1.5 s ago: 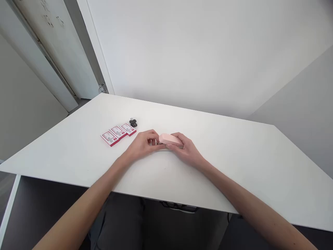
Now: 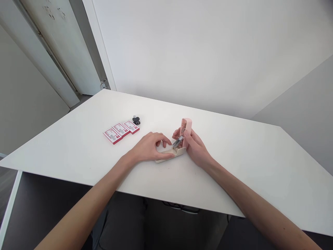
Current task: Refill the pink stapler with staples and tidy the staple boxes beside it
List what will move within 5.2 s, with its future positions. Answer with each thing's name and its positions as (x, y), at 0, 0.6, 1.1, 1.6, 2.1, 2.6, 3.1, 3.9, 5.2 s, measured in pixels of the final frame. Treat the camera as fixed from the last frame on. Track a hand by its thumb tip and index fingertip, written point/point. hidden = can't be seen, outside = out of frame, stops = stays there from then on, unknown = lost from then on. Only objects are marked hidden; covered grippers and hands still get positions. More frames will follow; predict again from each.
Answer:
pink stapler: (180, 142) (180, 140) (177, 137) (176, 136) (176, 136) (177, 137) (180, 138) (175, 137) (180, 139)
red and white staple box: (131, 126) (131, 126) (131, 126) (131, 126) (131, 126) (131, 126) (132, 128) (129, 130) (151, 136)
left hand: (175, 156)/(171, 148) (170, 148)/(171, 142) (166, 139)/(166, 134) (165, 137)/(162, 129) (156, 127)/(152, 120) (136, 130)/(126, 120) (134, 129)/(124, 122) (134, 130)/(124, 122) (154, 140)/(144, 124)
right hand: (186, 130)/(178, 133) (191, 125)/(191, 128) (193, 127)/(198, 124) (191, 130)/(191, 128) (196, 129)/(194, 126) (196, 134)/(191, 135) (190, 139)/(186, 143) (186, 142)/(183, 146) (181, 141)/(180, 145)

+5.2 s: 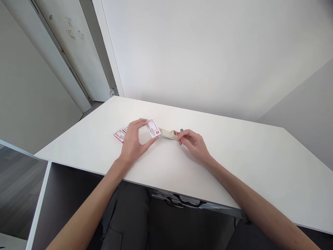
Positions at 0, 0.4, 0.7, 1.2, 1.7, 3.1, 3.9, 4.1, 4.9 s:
red and white staple box: (153, 128) (171, 144) (171, 146) (171, 147) (168, 143) (169, 142) (166, 142) (159, 140) (112, 142)
left hand: (157, 137)/(148, 124) (174, 155)/(172, 136) (171, 150)/(169, 138) (172, 150)/(168, 142) (168, 141)/(166, 139) (169, 146)/(170, 135) (173, 153)/(169, 131) (166, 148)/(161, 131) (118, 146)/(103, 133)
right hand: (180, 138)/(179, 142) (172, 147)/(167, 144) (172, 147)/(169, 151) (172, 146)/(168, 151) (173, 142)/(168, 147) (174, 144)/(171, 145) (171, 146)/(171, 151) (173, 144)/(171, 151) (171, 148)/(170, 153)

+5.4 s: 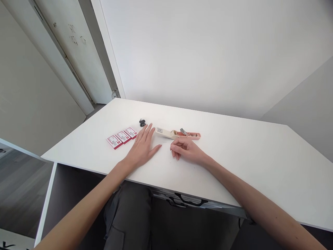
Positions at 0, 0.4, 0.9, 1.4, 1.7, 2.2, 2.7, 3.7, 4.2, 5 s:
red and white staple box: (123, 137) (123, 137) (123, 137) (123, 137) (123, 137) (125, 135) (128, 129) (125, 136) (159, 149) (166, 154)
left hand: (160, 145)/(156, 128) (166, 140)/(157, 118) (163, 133)/(160, 127) (162, 134)/(158, 127) (156, 136)/(153, 121) (135, 134)/(125, 126) (132, 130)/(123, 122) (121, 133)/(124, 129) (169, 164)/(161, 138) (167, 150)/(164, 141)
right hand: (170, 146)/(172, 153) (172, 142)/(178, 151) (201, 119)/(200, 132) (202, 123)/(201, 132) (201, 124)/(200, 132) (201, 124)/(200, 132) (201, 124)/(200, 132) (202, 121)/(201, 132) (167, 153)/(166, 146) (169, 150)/(165, 147)

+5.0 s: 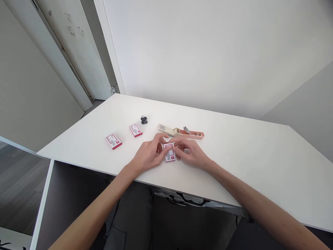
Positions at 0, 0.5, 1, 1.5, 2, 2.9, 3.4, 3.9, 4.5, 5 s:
red and white staple box: (169, 152) (167, 154) (168, 155) (166, 141) (169, 142) (170, 145) (164, 136) (164, 138) (168, 140) (148, 130)
left hand: (170, 149)/(167, 138) (170, 144)/(166, 136) (171, 145)/(168, 138) (165, 135)/(164, 131) (166, 136)/(165, 132) (171, 146)/(171, 148) (168, 137)/(165, 136) (167, 136)/(163, 133) (174, 153)/(167, 128) (157, 135)/(142, 120)
right hand: (173, 149)/(168, 145) (170, 151)/(166, 145) (170, 153)/(168, 149) (170, 151)/(165, 143) (172, 148)/(167, 145) (170, 155)/(168, 145) (173, 147)/(172, 139) (173, 145)/(172, 142) stops

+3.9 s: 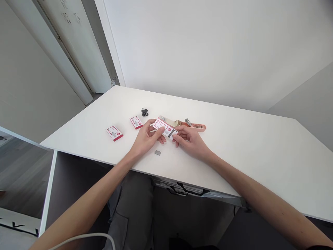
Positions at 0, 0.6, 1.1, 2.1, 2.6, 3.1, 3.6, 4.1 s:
red and white staple box: (163, 128) (168, 131) (147, 121) (121, 125) (124, 125) stops
left hand: (167, 127)/(163, 124) (174, 145)/(167, 120) (157, 126)/(142, 111) (143, 133)/(146, 122) (152, 136)/(156, 124) (150, 136)/(154, 124) stops
right hand: (173, 136)/(172, 133) (172, 140)/(172, 132) (173, 138)/(171, 134) (167, 156)/(160, 149) (166, 163)/(156, 160) (166, 157)/(157, 158) (167, 156)/(160, 160) (167, 155)/(160, 155)

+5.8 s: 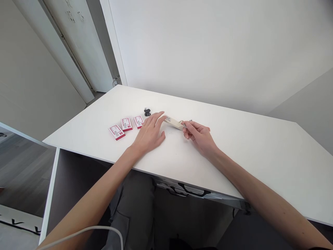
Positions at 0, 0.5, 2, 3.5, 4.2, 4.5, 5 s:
pink stapler: (181, 125) (183, 125) (184, 124) (184, 127) (172, 127) (168, 124) (146, 107)
silver strip of staples: (185, 126) (194, 116) hidden hidden hidden hidden hidden
black binder clips: (147, 112) (147, 112) (147, 112) (147, 112) (147, 112) (147, 112) (140, 106)
left hand: (162, 132)/(169, 118) (163, 132)/(169, 122) (164, 133)/(169, 125) (165, 137)/(177, 133) (168, 134)/(175, 119) (173, 138)/(172, 121) (154, 126)/(160, 117)
right hand: (186, 123)/(180, 125) (196, 118)/(195, 116) (200, 117)/(198, 114) (185, 127)/(180, 122) (176, 140)/(173, 119) (176, 138)/(172, 121) (178, 138)/(172, 124)

